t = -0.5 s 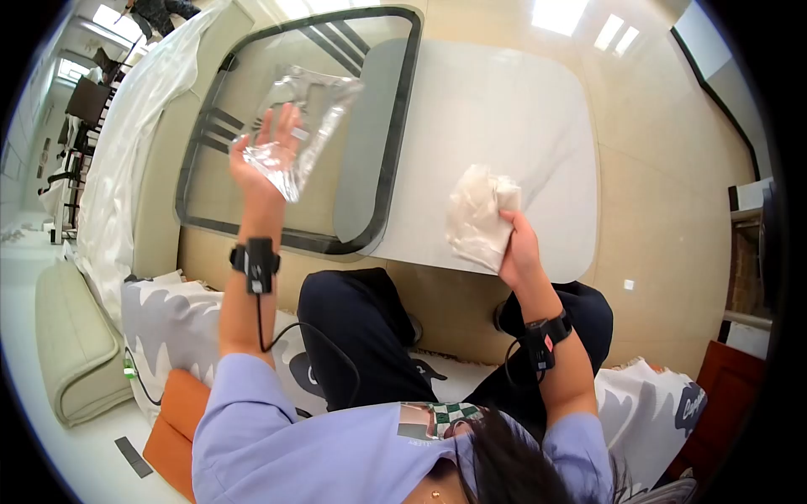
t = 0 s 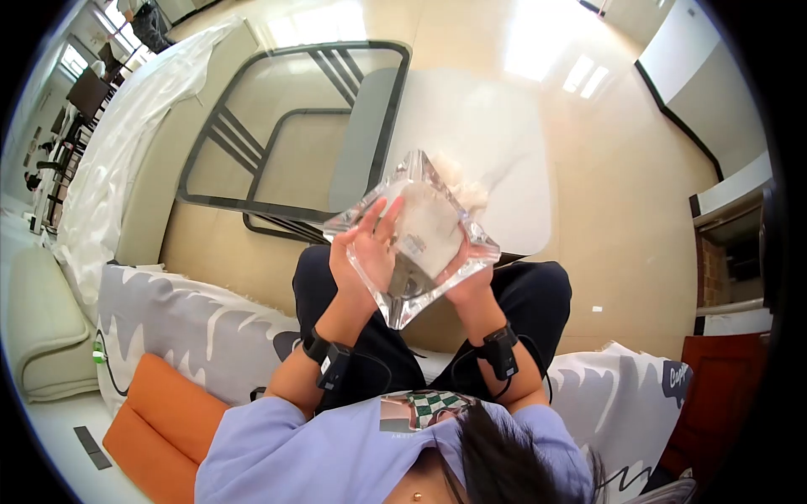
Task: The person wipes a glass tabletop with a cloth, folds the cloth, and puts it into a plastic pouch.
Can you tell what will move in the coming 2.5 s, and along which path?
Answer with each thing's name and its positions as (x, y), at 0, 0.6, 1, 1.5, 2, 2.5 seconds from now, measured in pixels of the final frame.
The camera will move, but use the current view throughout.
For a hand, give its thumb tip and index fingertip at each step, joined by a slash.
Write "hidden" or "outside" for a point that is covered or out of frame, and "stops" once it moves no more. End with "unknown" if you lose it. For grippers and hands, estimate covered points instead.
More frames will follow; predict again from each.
square clear glass ashtray: (412, 239) (410, 272) (379, 157) (271, 93) (278, 71) (287, 75)
white cloth: (441, 212) (401, 281) (397, 160) (325, 128) (331, 199) (357, 226)
left hand: (352, 230)/(385, 200) (358, 257)/(382, 242) (338, 161)/(356, 167) (234, 98)/(248, 103) (252, 75)/(258, 77) (264, 77)/(272, 80)
right hand: (466, 218)/(435, 196) (422, 261)/(398, 260) (408, 140)/(393, 155) (323, 111)/(338, 133) (337, 179)/(344, 204) (371, 205)/(363, 228)

